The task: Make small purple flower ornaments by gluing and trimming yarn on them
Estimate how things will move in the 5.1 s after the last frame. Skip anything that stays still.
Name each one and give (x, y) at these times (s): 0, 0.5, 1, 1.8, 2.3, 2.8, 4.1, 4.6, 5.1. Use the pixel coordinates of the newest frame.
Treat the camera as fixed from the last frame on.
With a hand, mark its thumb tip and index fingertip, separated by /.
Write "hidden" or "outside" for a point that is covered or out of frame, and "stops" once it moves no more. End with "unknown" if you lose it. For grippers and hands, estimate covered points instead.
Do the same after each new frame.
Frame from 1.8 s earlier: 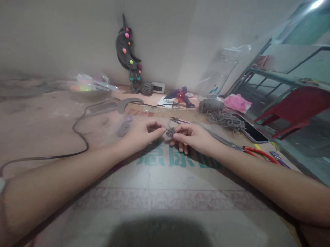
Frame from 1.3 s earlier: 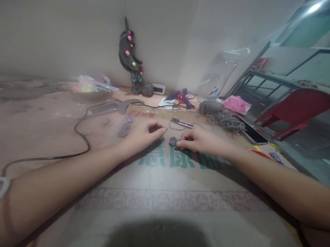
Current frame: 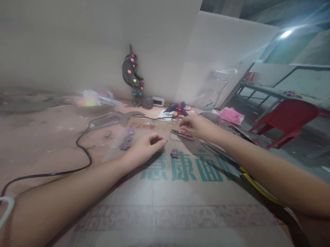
small grey yarn flower with purple bead: (175, 153) (175, 153) (175, 153) (174, 155) (172, 148) (164, 136) stops
blue hot glue gun: (177, 109) (179, 109) (188, 102) (199, 122) (208, 119) (200, 135) stops
left hand: (167, 142)/(165, 146) (166, 141)/(164, 146) (169, 148)/(170, 142) (176, 157)/(177, 148) (173, 150)/(171, 150) (163, 138)/(161, 140) stops
right hand: (182, 129)/(181, 130) (182, 114)/(183, 108) (186, 108)/(187, 109) (191, 130)/(188, 134) (195, 126)/(193, 130) (189, 141)/(190, 144) (188, 140)/(194, 146) (188, 139)/(187, 138) unknown

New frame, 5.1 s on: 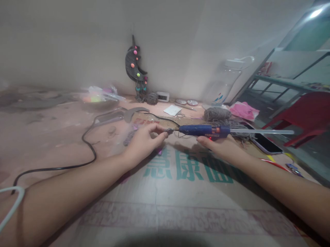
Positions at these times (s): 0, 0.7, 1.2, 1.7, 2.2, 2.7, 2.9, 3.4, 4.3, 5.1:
small grey yarn flower with purple bead: (170, 132) (169, 131) (166, 131) (167, 132) (161, 125) (159, 123) (160, 123) (169, 132) (175, 144) (177, 146)
blue hot glue gun: (206, 132) (206, 134) (217, 109) (188, 100) (189, 106) stops
left hand: (168, 134)/(166, 136) (169, 133)/(166, 136) (167, 130)/(162, 134) (167, 130)/(165, 134) (162, 123)/(159, 127) (159, 122)/(157, 125) (160, 122)/(158, 124) (168, 133)/(165, 135) (174, 143)/(172, 144) (175, 146)/(174, 147)

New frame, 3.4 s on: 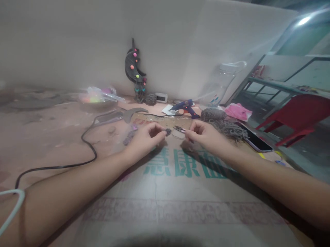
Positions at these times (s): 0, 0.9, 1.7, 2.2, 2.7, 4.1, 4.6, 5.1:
small grey yarn flower with purple bead: (168, 132) (174, 143) (175, 145) (175, 146) (176, 147) (178, 152) stops
pink thread snips: (180, 129) (180, 129) (180, 129) (180, 129) (180, 129) (180, 129) (183, 129) (194, 130)
short strand of grey yarn: (176, 136) (176, 136) (176, 136) (176, 136) (176, 136) (176, 136) (176, 136) (185, 143)
left hand: (167, 133)/(164, 135) (173, 142)/(170, 144) (174, 146)/(173, 147) (174, 145)/(172, 146) (175, 146)/(173, 147) (174, 148)/(173, 150) stops
right hand: (182, 133)/(191, 134) (181, 144)/(180, 141) (183, 144)/(179, 145) (183, 143)/(183, 142) (182, 145)/(181, 148) (190, 129)/(188, 126) (189, 130)/(181, 126) (198, 128)/(192, 122)

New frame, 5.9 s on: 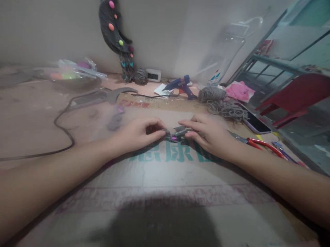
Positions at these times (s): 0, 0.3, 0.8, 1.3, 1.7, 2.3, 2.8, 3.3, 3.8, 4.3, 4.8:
pink thread snips: (183, 132) (181, 134) (180, 134) (180, 135) (180, 135) (179, 136) (179, 136) (182, 136) (180, 137) stops
right hand: (185, 133)/(179, 124) (183, 135)/(176, 126) (181, 136)/(174, 129) (185, 135)/(178, 127) (183, 136)/(177, 129) (180, 137)/(175, 131) (182, 137)/(175, 132) (188, 132)/(187, 139) (183, 133)/(182, 139) stops

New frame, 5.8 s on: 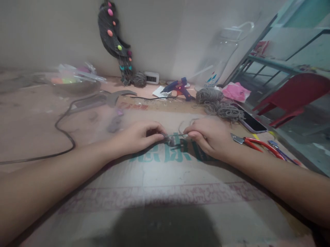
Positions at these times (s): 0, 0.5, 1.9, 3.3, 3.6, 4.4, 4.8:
small grey yarn flower with purple bead: (169, 140) (164, 134) (164, 121) (164, 121) (161, 123) stops
pink thread snips: (181, 136) (185, 119) hidden (185, 120) stops
left hand: (165, 136)/(165, 138) (164, 128)/(161, 131) (162, 122)/(159, 124) (163, 122)/(163, 113) (160, 119)/(158, 125) (160, 115)/(157, 119) (157, 112)/(155, 118)
right hand: (188, 132)/(184, 136) (189, 122)/(183, 111) (166, 125)/(167, 129) (168, 120)/(169, 124) (176, 108)/(177, 115) (161, 136)/(160, 135) (163, 132)/(164, 136)

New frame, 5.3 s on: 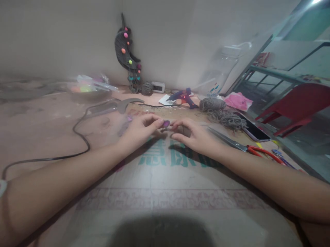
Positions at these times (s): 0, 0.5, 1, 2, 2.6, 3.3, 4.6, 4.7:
small grey yarn flower with purple bead: (166, 126) (167, 129) (171, 134) (174, 130) (170, 131) (170, 134) (168, 132) (168, 132)
pink thread snips: (191, 127) (191, 127) (191, 127) hidden hidden (189, 126) (178, 132) (178, 132)
left hand: (167, 120)/(164, 126) (167, 122)/(165, 128) (172, 131)/(169, 136) (172, 135)/(172, 136) (170, 130)/(170, 134) (169, 132)/(169, 129) stops
right hand: (171, 135)/(173, 132) (200, 103)/(192, 109) (171, 134)/(173, 131) (180, 120)/(182, 125) (177, 124)/(177, 122) (189, 120)/(187, 119) (181, 132)/(177, 135) (181, 132)/(178, 135)

